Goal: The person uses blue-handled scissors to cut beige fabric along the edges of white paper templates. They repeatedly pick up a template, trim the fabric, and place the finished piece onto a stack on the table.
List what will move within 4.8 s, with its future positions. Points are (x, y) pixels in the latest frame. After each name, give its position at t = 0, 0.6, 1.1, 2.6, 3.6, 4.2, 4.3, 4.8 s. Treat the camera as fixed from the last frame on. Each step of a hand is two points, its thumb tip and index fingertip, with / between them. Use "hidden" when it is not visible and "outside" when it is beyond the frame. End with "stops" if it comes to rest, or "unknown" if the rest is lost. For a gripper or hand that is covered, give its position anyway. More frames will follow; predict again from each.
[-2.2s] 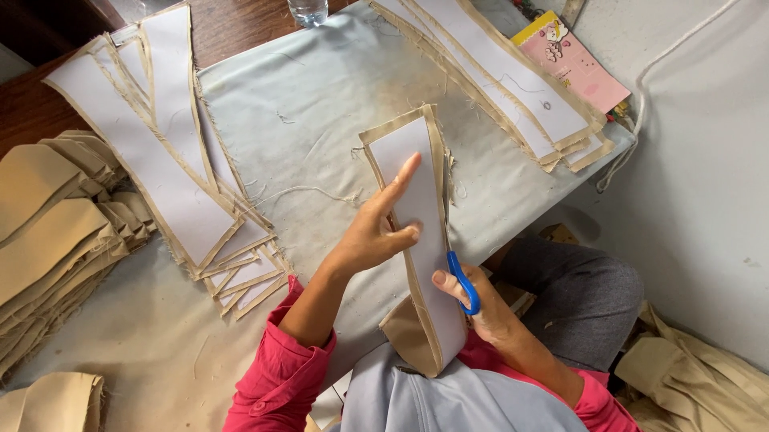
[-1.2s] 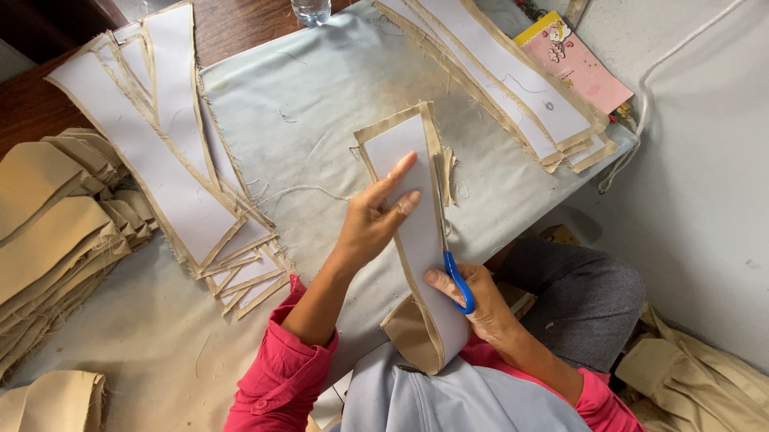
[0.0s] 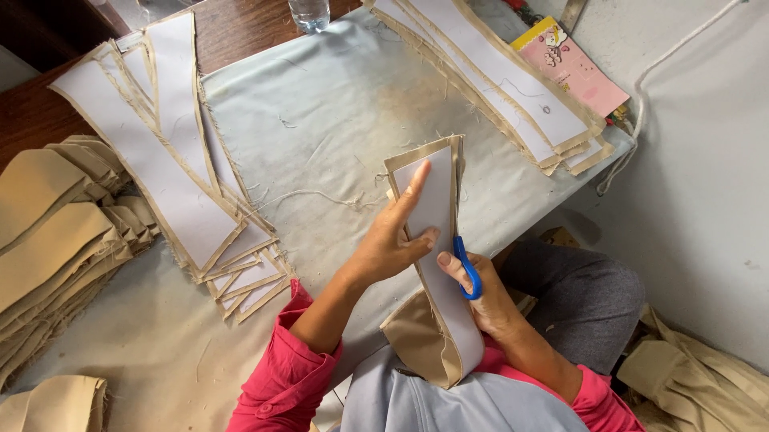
blue-handled scissors: (459, 240) (466, 235) (465, 235) (518, 167) (431, 211) (442, 255) stops
beige fabric strip with white template: (442, 278) (448, 290) (449, 295) (377, 218) (299, 230) (300, 222) (300, 219) (305, 216)
left hand: (432, 235)/(427, 162) (434, 245)/(437, 175) (433, 248)/(440, 178) (464, 241)/(453, 212) (394, 180)/(410, 179) (403, 190)/(390, 179) (396, 188)/(395, 176) (408, 188)/(407, 177)
right hand: (441, 254)/(440, 271) (437, 236)/(432, 257) (430, 241)/(431, 261) (466, 182)/(458, 208) (405, 245)/(411, 246) (429, 290)/(438, 295) stops

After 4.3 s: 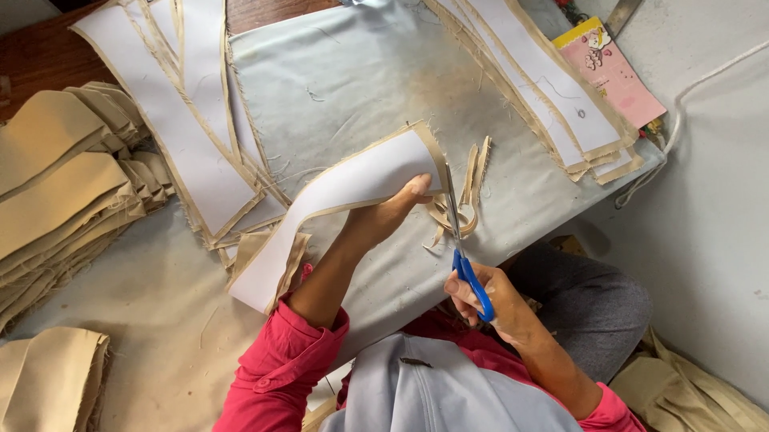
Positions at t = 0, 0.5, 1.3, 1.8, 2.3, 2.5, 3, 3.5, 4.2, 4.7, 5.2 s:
blue-handled scissors: (459, 250) (459, 248) (462, 251) (463, 253) (467, 251) (468, 252) (469, 255) (473, 254) (475, 259) (475, 255) (472, 251)
beige fabric strip with white template: (322, 196) (328, 193) (329, 191) (329, 191) (341, 204) (342, 203) (345, 205) (350, 210) (354, 217) stops
left hand: (426, 176)/(423, 163) (439, 177)/(436, 166) (442, 174)/(438, 169) (440, 175)/(428, 163) (450, 196)/(449, 186) (447, 200)/(450, 195) (454, 207)/(449, 196) (466, 218)/(453, 204) (448, 224)/(448, 212) (445, 220)/(447, 209) (443, 218)/(446, 209)
right hand: (442, 283)/(450, 291) (445, 285)/(446, 287) (449, 282)/(456, 299) (446, 284)/(457, 303) (452, 279)/(456, 296) (450, 281)/(459, 299) stops

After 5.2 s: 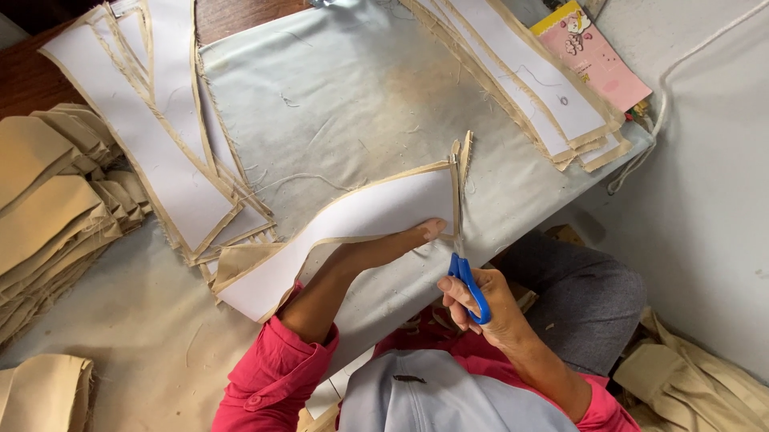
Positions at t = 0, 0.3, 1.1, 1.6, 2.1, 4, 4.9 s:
blue-handled scissors: (459, 251) (469, 241) (468, 238) (471, 235) (460, 270) (497, 272) (516, 270)
beige fabric strip with white template: (336, 222) (339, 198) (339, 207) (341, 212) (284, 174) (227, 127) (242, 109)
left hand: (426, 220)/(432, 209) (442, 200)/(435, 187) (439, 231)/(435, 205) (460, 235)/(438, 209) (384, 160)/(390, 145) (404, 36)/(403, 17) (260, 209)/(270, 206)
right hand: (440, 280)/(447, 305) (450, 267)/(454, 291) (452, 267)/(456, 282) (452, 261)/(454, 282) (450, 307)/(460, 319) (483, 304)/(494, 328) (503, 304)/(506, 324)

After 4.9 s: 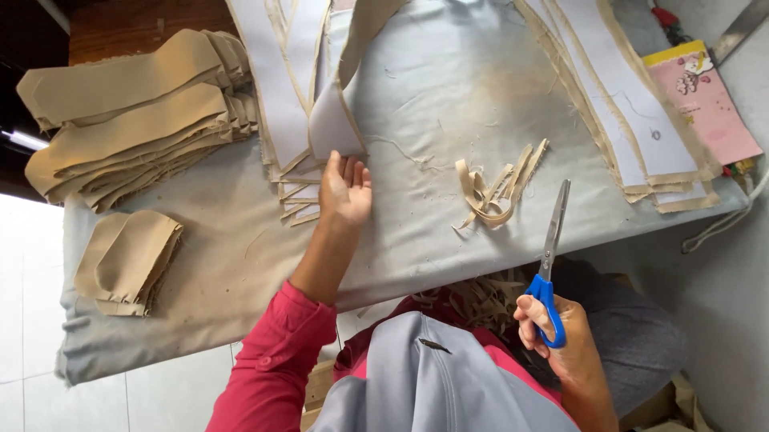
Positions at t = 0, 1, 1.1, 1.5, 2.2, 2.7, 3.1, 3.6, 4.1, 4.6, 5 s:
blue-handled scissors: (544, 272) (534, 278) (521, 275) (470, 237) (469, 249) (466, 246) (467, 246) (508, 259) (533, 280) (604, 285) (670, 348)
beige fabric strip with white template: (346, 66) (358, 44) (399, 56) (434, 76) (432, 81) (434, 83) (435, 81) (412, 22) (282, 33) (279, 56) (279, 56)
left hand: (333, 153)/(342, 155) (362, 94)/(354, 96) (407, 107)/(399, 94) (439, 137)/(441, 134) (425, 113)/(441, 122) (426, 114)/(439, 125) (426, 113)/(440, 125) (359, 18)/(369, 18) (276, 61)/(288, 65) (546, 154)/(550, 154) (643, 118)/(624, 127)
right hand: (521, 299)/(518, 319) (510, 304)/(509, 321) (499, 303)/(498, 317) (452, 264)/(457, 281) (453, 275)/(458, 291) (450, 271)/(458, 291) (447, 273)/(457, 293) (491, 283)/(496, 306) (517, 304)/(518, 326) (579, 302)/(569, 322) (639, 351)/(622, 372)

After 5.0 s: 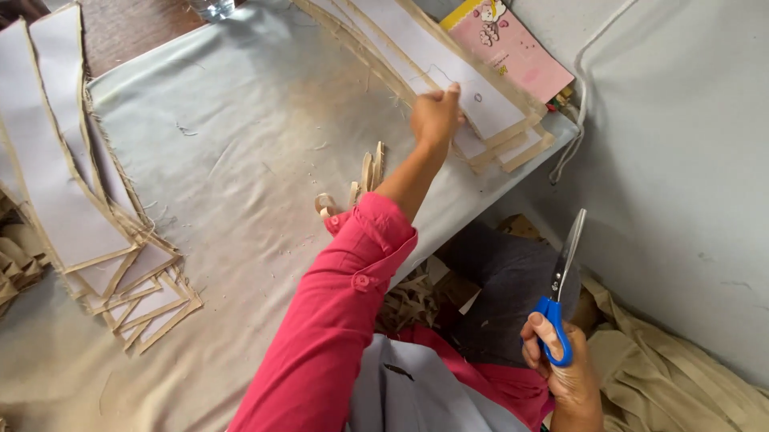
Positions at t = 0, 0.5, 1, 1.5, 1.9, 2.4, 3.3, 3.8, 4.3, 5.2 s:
blue-handled scissors: (554, 298) (560, 300) (526, 293) (384, 248) (336, 239) (318, 238) (308, 230) (305, 222) (314, 221) (315, 216)
beige fabric strip with marked white template: (427, 50) (415, 38) (390, 24) (187, 180) (189, 232) (193, 218) (149, 207) (154, 207) (174, 203) (194, 205)
left hand: (456, 87)/(449, 96) (438, 81)/(434, 92) (363, 13)/(369, 10) (243, 150)/(249, 137) (271, 170)/(272, 144) (264, 155)/(257, 132) (209, 158)/(215, 132) (222, 160)/(242, 138) (244, 160)/(247, 126) (273, 174)/(286, 160)
right hand: (531, 313)/(525, 336) (537, 318)/(530, 340) (505, 314)/(502, 338) (372, 285)/(382, 294) (320, 272)/(330, 287) (304, 266)/(315, 282) (291, 268)/(299, 274) (290, 258)/(306, 274) (294, 246)/(313, 269) (294, 242)/(313, 269)

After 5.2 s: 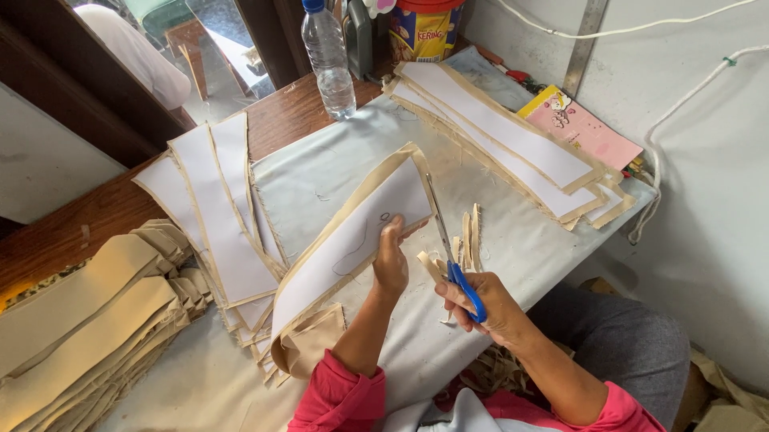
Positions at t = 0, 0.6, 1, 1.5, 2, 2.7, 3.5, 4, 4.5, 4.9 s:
blue-handled scissors: (452, 260) (456, 254) (462, 245) (468, 243) (490, 262) (470, 303) (460, 279) (462, 278) stops
beige fabric strip with marked white template: (324, 258) (332, 261) (337, 266) (340, 262) (320, 206) (387, 186) (382, 184) (390, 188) (393, 189) (397, 190)
left hand: (393, 231)/(402, 221) (409, 228)/(415, 224) (419, 228)/(422, 228) (423, 226)/(427, 231) (392, 179)/(373, 171) (387, 194)/(384, 182) (388, 190)/(387, 176) (394, 192)/(392, 179) (396, 193)/(394, 179) (402, 195)/(400, 182)
right hand: (435, 283)/(448, 308) (441, 275)/(448, 301) (449, 265)/(450, 291) (455, 265)/(456, 291) (479, 283)/(482, 310) (465, 339)/(474, 347) (449, 311)/(455, 326) (453, 307)/(458, 326) (454, 311)/(454, 322) (459, 309)/(459, 324)

